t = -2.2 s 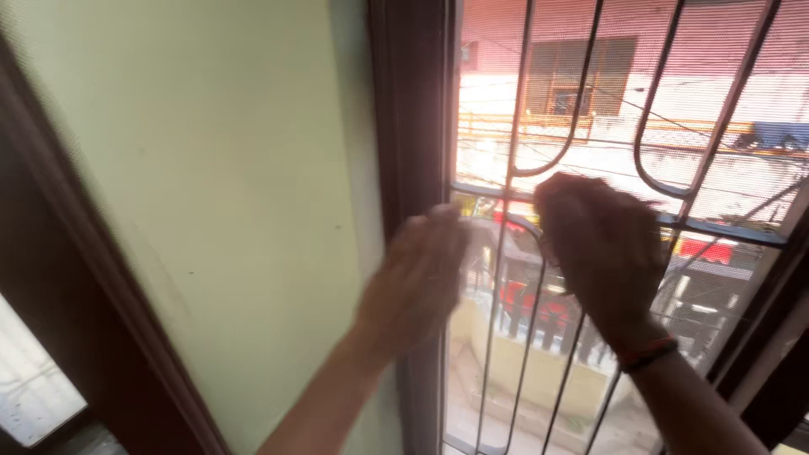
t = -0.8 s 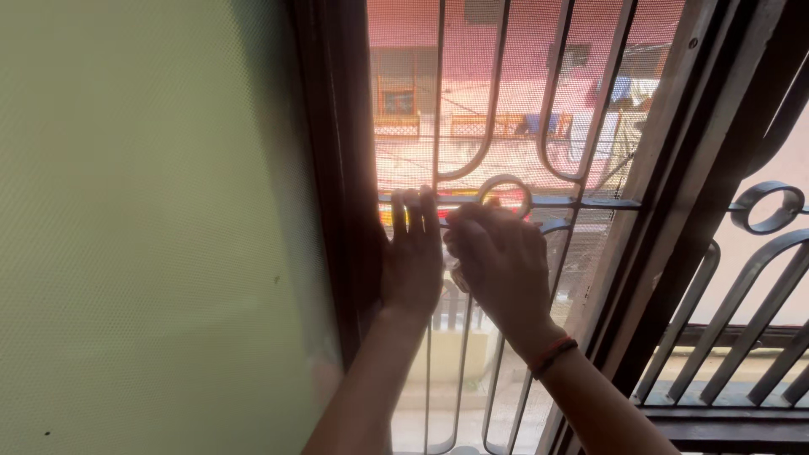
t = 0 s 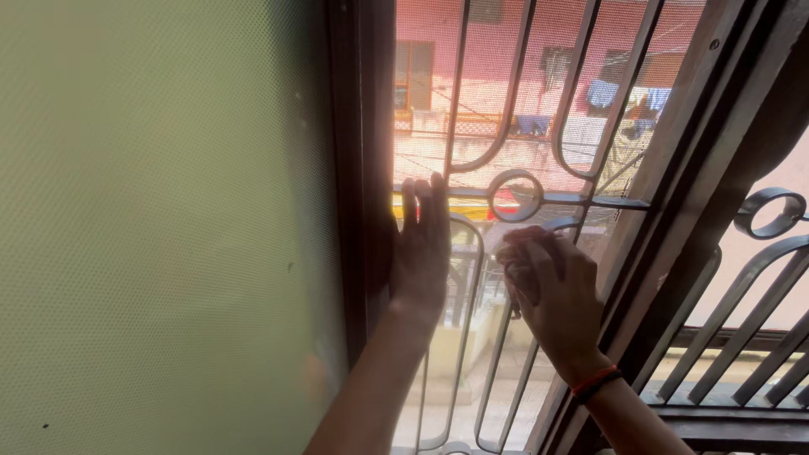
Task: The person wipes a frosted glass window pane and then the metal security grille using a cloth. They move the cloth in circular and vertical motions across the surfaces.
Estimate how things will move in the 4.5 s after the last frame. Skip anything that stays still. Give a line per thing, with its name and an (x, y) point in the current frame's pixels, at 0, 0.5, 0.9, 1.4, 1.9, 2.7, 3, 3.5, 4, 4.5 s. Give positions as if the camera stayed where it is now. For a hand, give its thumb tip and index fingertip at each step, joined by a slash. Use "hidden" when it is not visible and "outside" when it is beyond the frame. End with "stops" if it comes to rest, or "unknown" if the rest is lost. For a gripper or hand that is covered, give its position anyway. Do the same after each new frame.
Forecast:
crumpled reddish-brown and tan cloth: (525, 259) (502, 183) (466, 201) (502, 212) (508, 198) (500, 205) (493, 197) (495, 227) (492, 224) (493, 199)
left hand: (412, 247)/(435, 188) (490, 269)/(457, 180) (490, 209)/(470, 175) (509, 207)/(520, 176) (497, 182)/(518, 168) (509, 210)/(509, 192) (498, 204)/(503, 171) (504, 241)/(508, 218) (507, 225)/(508, 211) (493, 210)/(494, 181)
right hand: (508, 270)/(526, 239) (480, 192)/(491, 164) (592, 197)/(599, 167) (568, 200)/(574, 215) (577, 199)/(576, 209) (586, 198)/(586, 207) (580, 199)/(580, 208) stops

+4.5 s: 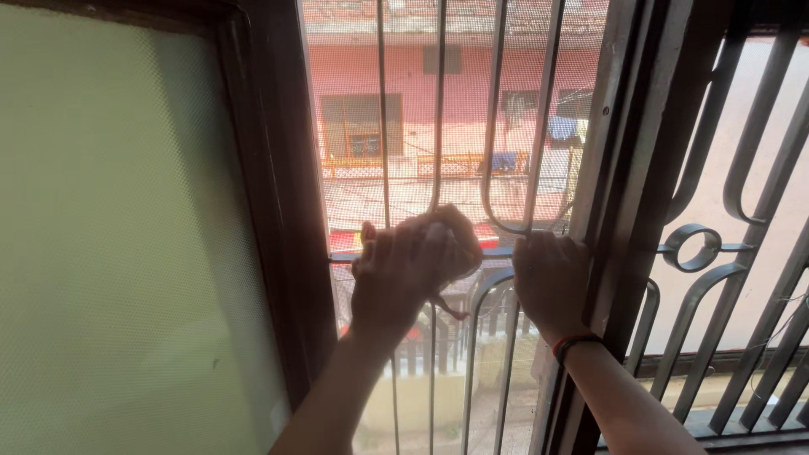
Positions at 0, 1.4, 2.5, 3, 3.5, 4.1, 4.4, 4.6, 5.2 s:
crumpled reddish-brown and tan cloth: (436, 244) (442, 265) (437, 206) (434, 218) (451, 259) (458, 259) (465, 280) (465, 224) (424, 217)
left hand: (439, 254)/(434, 229) (448, 261)/(447, 243) (440, 206)/(429, 183) (434, 222)/(427, 202) (465, 266)/(456, 242) (482, 271)/(484, 256) (485, 290)/(486, 273) (470, 241)/(470, 214) (437, 231)/(433, 212)
right hand: (522, 240)/(529, 251) (519, 239)/(529, 248) (514, 240)/(525, 250) (511, 241)/(523, 246) (510, 244)/(520, 248) (506, 245)/(518, 252) (505, 245)/(519, 255) (509, 242)/(519, 255) (512, 240)/(521, 251)

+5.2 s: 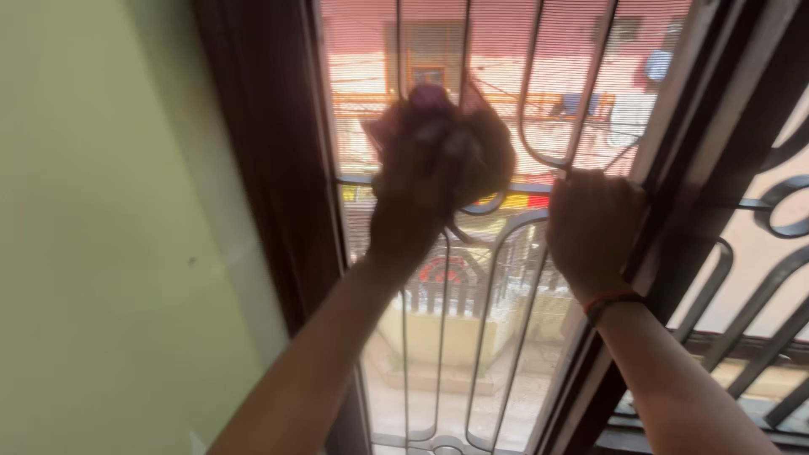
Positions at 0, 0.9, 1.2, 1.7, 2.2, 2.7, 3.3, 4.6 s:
crumpled reddish-brown and tan cloth: (453, 142) (428, 119) (415, 91) (421, 92) (432, 136) (452, 142) (464, 154) (474, 117)
left hand: (468, 160)/(463, 135) (420, 129)/(410, 89) (438, 107)/(400, 66) (436, 102)/(385, 55) (434, 145)/(408, 93) (454, 156)/(448, 110) (468, 166)/(457, 122) (475, 141)/(460, 82)
right hand: (561, 179)/(570, 194) (550, 178)/(563, 195) (549, 179)/(561, 196) (553, 178)/(563, 194) (556, 182)/(566, 197) (553, 185)/(566, 191) (522, 207)/(567, 183) (510, 232)/(569, 185)

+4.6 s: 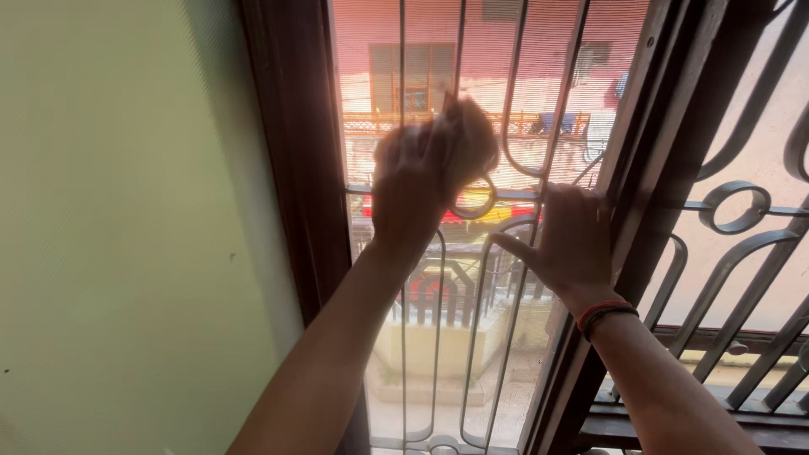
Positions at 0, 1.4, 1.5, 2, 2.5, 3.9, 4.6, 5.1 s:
crumpled reddish-brown and tan cloth: (455, 142) (536, 139) (525, 147) (543, 145) (495, 155) (530, 168) (524, 205) (535, 200)
left hand: (457, 162)/(443, 113) (549, 161)/(537, 108) (531, 155)/(530, 113) (544, 159)/(539, 121) (501, 165)/(483, 133) (557, 205)/(510, 148) (521, 213)/(515, 179) (526, 204)/(513, 180)
right hand: (490, 244)/(540, 200) (486, 244)/(534, 191) (487, 245)/(535, 193) (487, 245)/(530, 195) (487, 246)/(536, 198) (507, 240)/(530, 223) (489, 243)/(537, 188) (498, 239)/(535, 195)

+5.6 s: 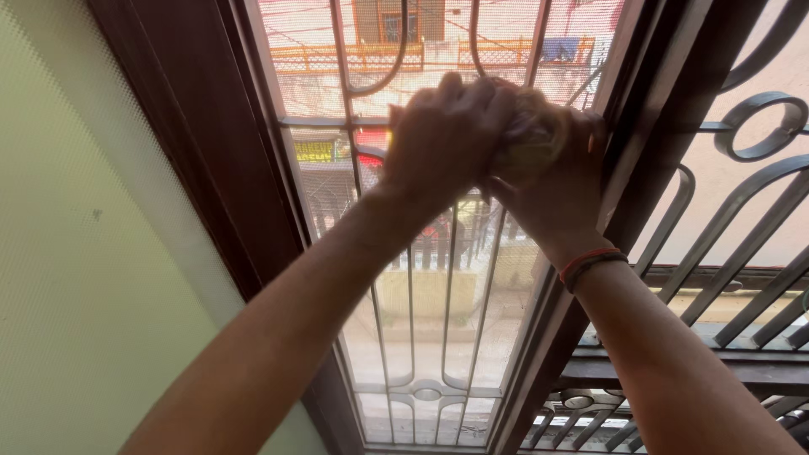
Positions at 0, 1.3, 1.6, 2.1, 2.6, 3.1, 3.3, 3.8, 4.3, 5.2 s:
crumpled reddish-brown and tan cloth: (512, 133) (522, 131) (523, 129) (538, 127) (511, 131) (508, 135) (523, 122) (515, 130) (516, 148) (435, 135)
left hand: (499, 120)/(491, 99) (509, 150)/(494, 130) (500, 142)/(501, 120) (517, 139)/(515, 128) (503, 144)/(490, 119) (488, 135)/(474, 126) (508, 140)/(500, 137) (502, 146)/(496, 131) (486, 159)/(493, 124) (443, 140)/(414, 115)
right hand: (471, 180)/(531, 114) (495, 156)/(530, 111) (479, 155)/(505, 125) (491, 153)/(520, 129) (496, 166)/(528, 125) (487, 173)/(532, 118) (483, 155)/(525, 123) (487, 153)/(520, 128) (491, 160)/(520, 135) (470, 181)/(528, 122)

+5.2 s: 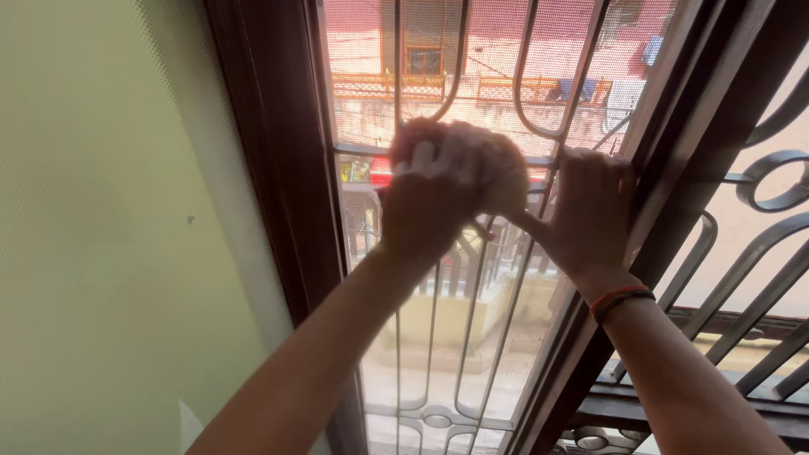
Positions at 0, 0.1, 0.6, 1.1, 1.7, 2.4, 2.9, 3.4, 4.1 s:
crumpled reddish-brown and tan cloth: (474, 167) (439, 175) (443, 170) (489, 174) (496, 195) (495, 199) (499, 170) (493, 167) (555, 211)
left hand: (481, 172)/(457, 148) (452, 172)/(430, 155) (477, 184)/(431, 159) (491, 178)/(473, 144) (498, 207)/(481, 175) (478, 199)/(468, 175) (522, 184)/(499, 178) (529, 160)/(510, 156) (555, 205)/(538, 186)
right hand: (501, 211)/(560, 162) (495, 214)/(558, 162) (494, 214)/(559, 153) (500, 210)/(561, 158) (505, 203)/(562, 163) (506, 206)/(567, 165) (505, 210)/(556, 159) (512, 203)/(561, 161) (541, 222)/(552, 155)

